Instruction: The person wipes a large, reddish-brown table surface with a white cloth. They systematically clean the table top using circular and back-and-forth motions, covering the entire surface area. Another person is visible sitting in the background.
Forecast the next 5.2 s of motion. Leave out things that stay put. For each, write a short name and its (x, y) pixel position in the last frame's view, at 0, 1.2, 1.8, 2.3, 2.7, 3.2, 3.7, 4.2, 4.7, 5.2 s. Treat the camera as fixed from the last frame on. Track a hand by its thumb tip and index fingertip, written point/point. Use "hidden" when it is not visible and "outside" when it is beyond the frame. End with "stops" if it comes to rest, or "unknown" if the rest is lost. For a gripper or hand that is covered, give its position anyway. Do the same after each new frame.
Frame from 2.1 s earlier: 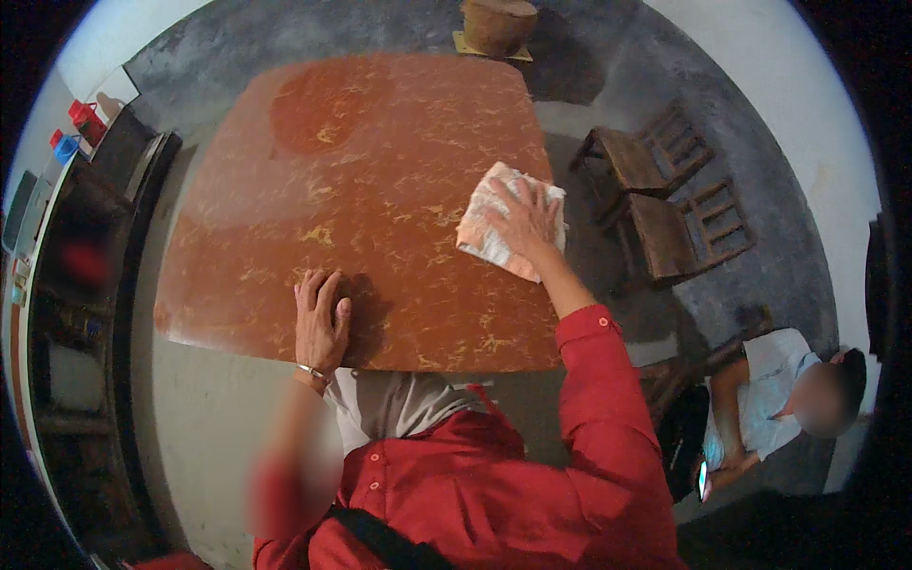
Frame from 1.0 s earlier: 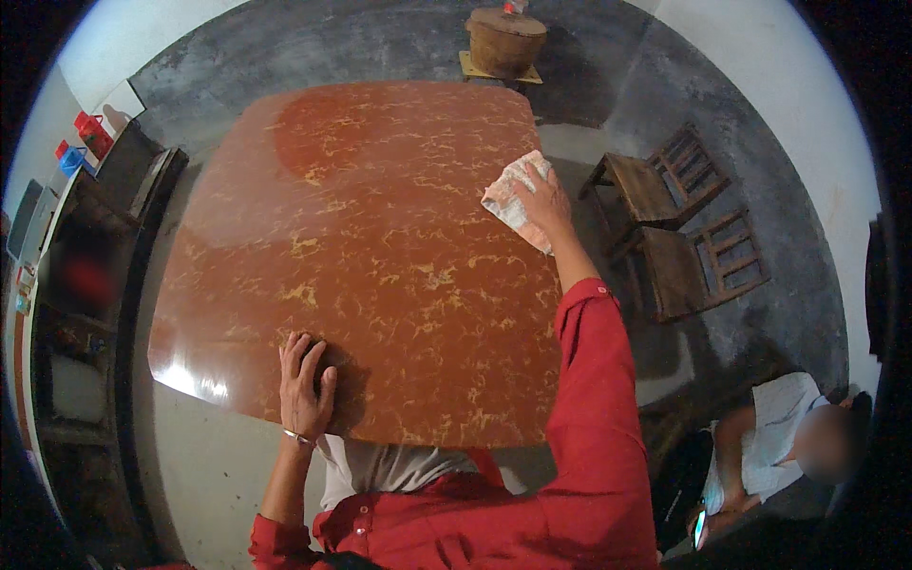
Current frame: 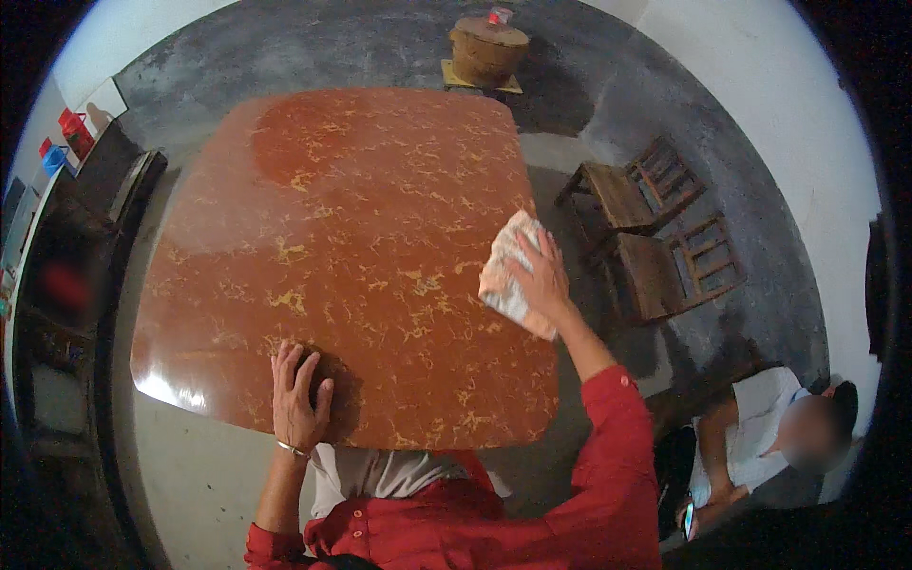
white and orange cloth: (519, 275) (497, 279) (498, 338) (398, 220) (435, 374) (408, 273) (502, 271) (311, 287) (495, 346) (456, 360)
left hand: (326, 381)/(315, 355) (331, 375)/(317, 349) (329, 381)/(317, 353) (325, 378)/(310, 349) (331, 378)/(312, 344) (333, 373)/(314, 342) (336, 381)/(319, 348) (331, 373)/(307, 338) (334, 379)/(314, 344) (338, 374)/(324, 339)
right hand: (508, 264)/(521, 235) (468, 281)/(472, 245) (468, 347)/(467, 307) (366, 226)/(371, 195) (417, 400)/(394, 361) (379, 286)/(377, 248) (473, 268)/(478, 237) (289, 310)/(274, 275) (464, 359)/(457, 323) (453, 353)/(445, 326)

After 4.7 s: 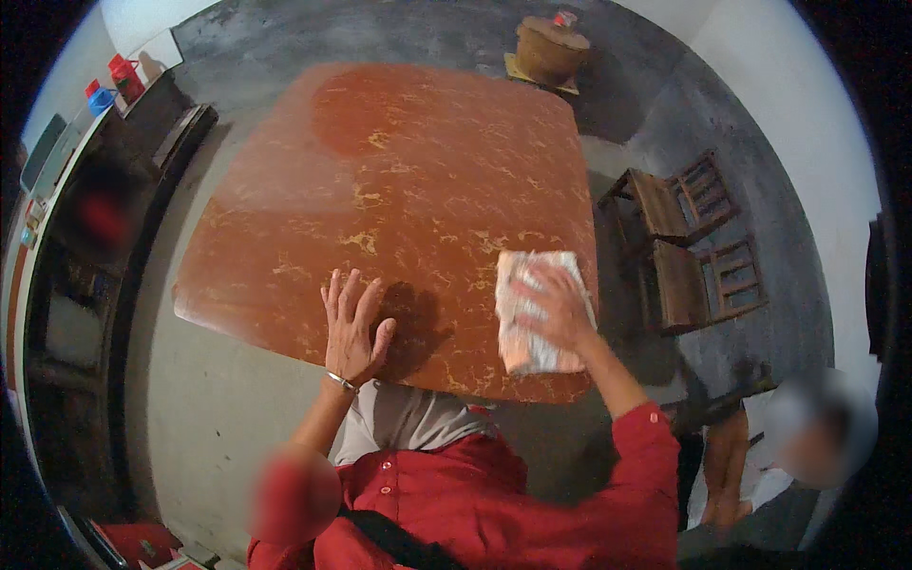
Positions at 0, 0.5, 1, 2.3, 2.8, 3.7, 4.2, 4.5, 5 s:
white and orange cloth: (543, 312) (509, 317) (505, 325) (282, 308) (334, 323) (436, 346) (413, 324) (432, 331) (418, 270)
left hand: (392, 319)/(378, 284) (395, 316)/(388, 280) (525, 345)/(531, 316) (301, 300)/(288, 282) (339, 332)/(336, 298) (437, 365)/(459, 338) (420, 326)/(417, 289) (376, 323)/(364, 284) (342, 309)/(329, 278)
right hand: (514, 321)/(511, 287) (508, 310)/(503, 285) (576, 318)/(585, 296) (587, 326)/(574, 307) (589, 327)/(574, 310) (604, 331)/(577, 310) (560, 329)/(575, 303) (413, 371)/(402, 321) (381, 292)/(374, 263)

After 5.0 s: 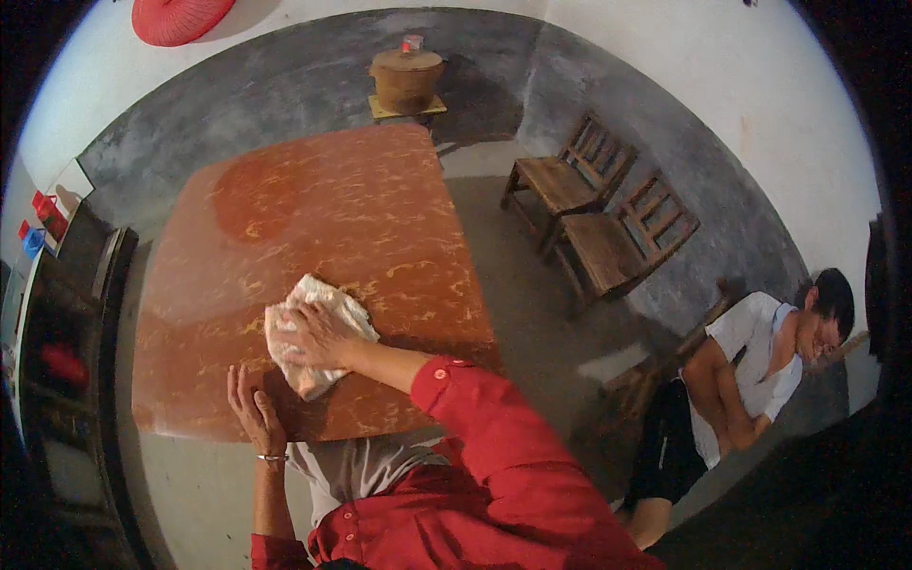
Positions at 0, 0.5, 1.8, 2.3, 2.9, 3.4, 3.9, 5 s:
white and orange cloth: (318, 335) (409, 323) (453, 293) (466, 367) (396, 379) (370, 408) (177, 407) (325, 344)
left hand: (257, 390)/(242, 366) (266, 395)/(250, 372) (272, 391)/(255, 367) (278, 389)/(262, 366) (420, 404)/(418, 359) (409, 437)/(414, 405) (193, 404)/(169, 380) (351, 351)/(343, 316)
right hand: (292, 365)/(279, 341) (381, 340)/(371, 323) (423, 299)/(417, 278) (433, 380)/(429, 349) (487, 329)/(488, 310) (528, 335)/(514, 317) (526, 331)/(512, 315) (507, 338)/(503, 323)

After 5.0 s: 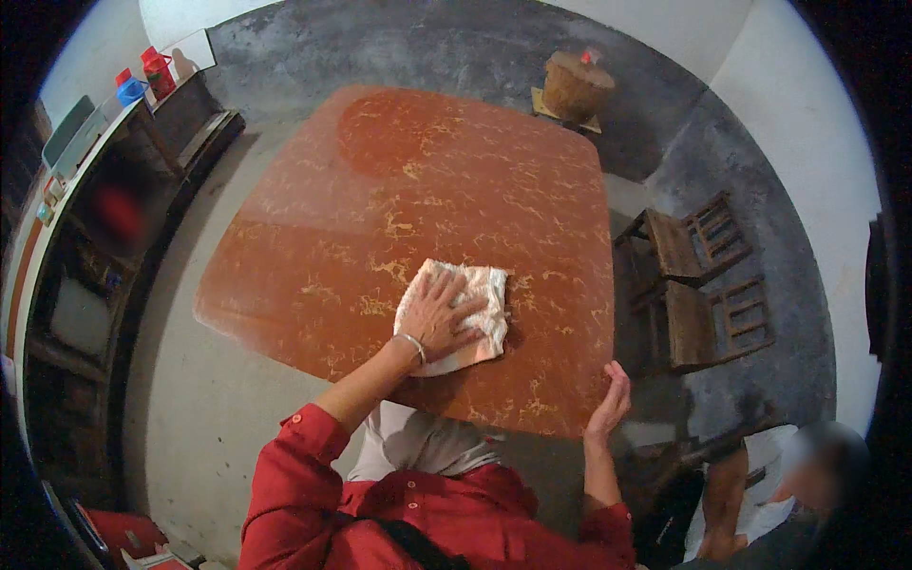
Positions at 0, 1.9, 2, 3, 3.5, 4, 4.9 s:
white and orange cloth: (452, 315) (514, 254) (516, 268) (585, 275) (558, 409) (489, 382) (305, 337)
left hand: (476, 332)/(482, 297) (365, 332)/(349, 298) (364, 332)/(348, 298) (357, 329)/(346, 299) (361, 329)/(351, 297) (367, 333)/(357, 299) (328, 341)/(326, 316)
right hand: (615, 378)/(613, 363) (492, 255)/(493, 233) (486, 272)/(485, 248) (570, 266)/(577, 248) (528, 417)/(542, 390) (451, 381)/(461, 348) (595, 368)/(608, 344)

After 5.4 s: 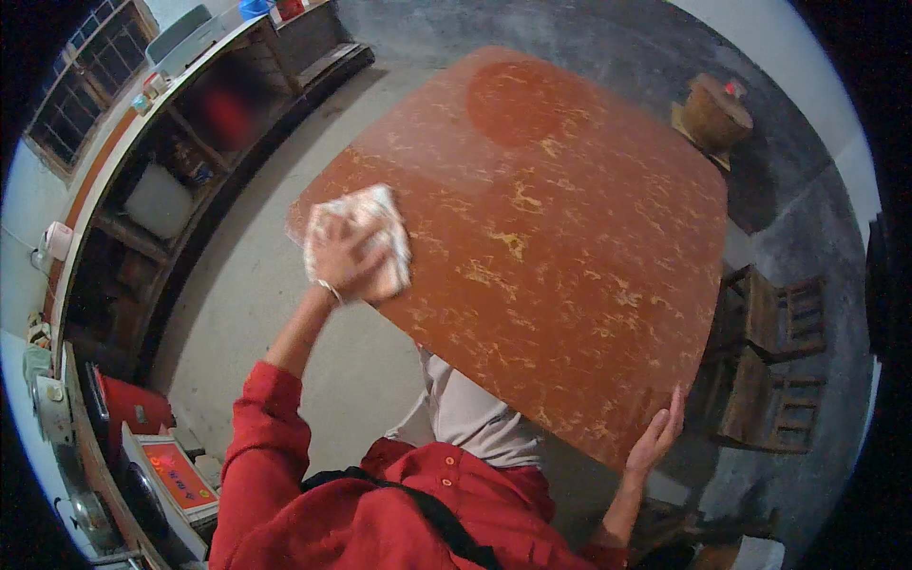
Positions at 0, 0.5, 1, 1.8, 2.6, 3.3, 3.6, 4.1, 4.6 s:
white and orange cloth: (358, 244) (341, 202) (538, 316) (374, 175) (554, 324) (585, 328) (620, 370) (681, 296) (635, 423)
left hand: (385, 264)/(384, 234) (373, 198)/(358, 170) (563, 354)/(583, 312) (398, 175)/(385, 150) (505, 316)/(509, 270) (497, 326)/(495, 282) (492, 329)/(493, 285) (483, 321)/(483, 281) (481, 322)/(486, 285)
right hand: (664, 411)/(678, 389) (660, 414)/(669, 393) (660, 409)/(667, 391) (655, 417)/(660, 399) (537, 352)/(561, 304) (553, 333)/(568, 290) (601, 360)/(607, 332) (678, 282)/(687, 265) (633, 420)/(652, 398)

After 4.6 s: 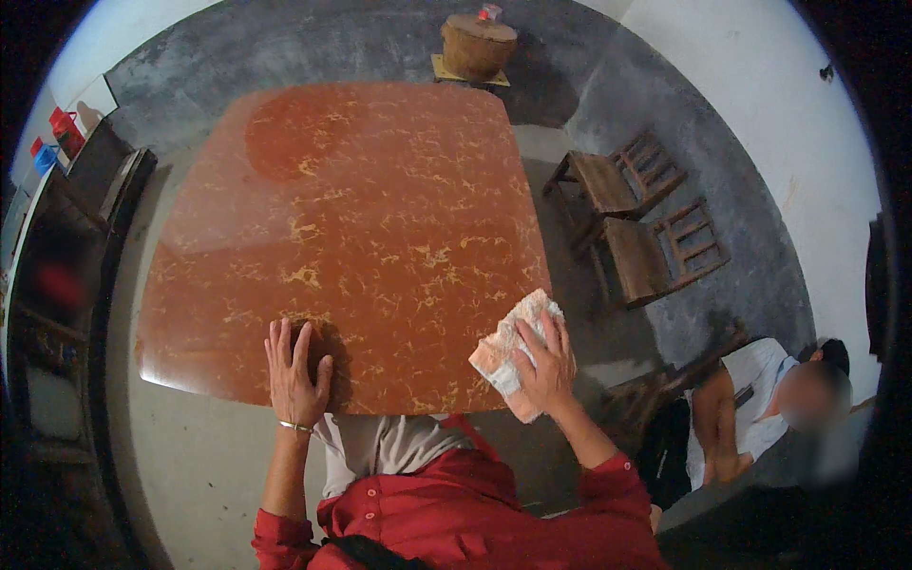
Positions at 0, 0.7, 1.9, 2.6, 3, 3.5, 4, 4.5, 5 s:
white and orange cloth: (522, 355) (515, 238) (507, 382) (362, 385) (267, 369) (240, 362) (216, 324) (381, 340) (247, 301)
left hand: (324, 358)/(307, 325) (314, 355)/(299, 326) (319, 350)/(302, 324) (406, 405)/(383, 359) (281, 370)/(264, 337) (264, 356)/(244, 326) (234, 309)/(217, 284) (415, 350)/(421, 315) (255, 291)/(256, 269)
right hand: (518, 353)/(522, 324) (513, 225)/(521, 205) (487, 419)/(479, 382) (449, 348)/(435, 329) (569, 328)/(562, 314) (565, 325)/(558, 312) (561, 331)/(551, 320) stops

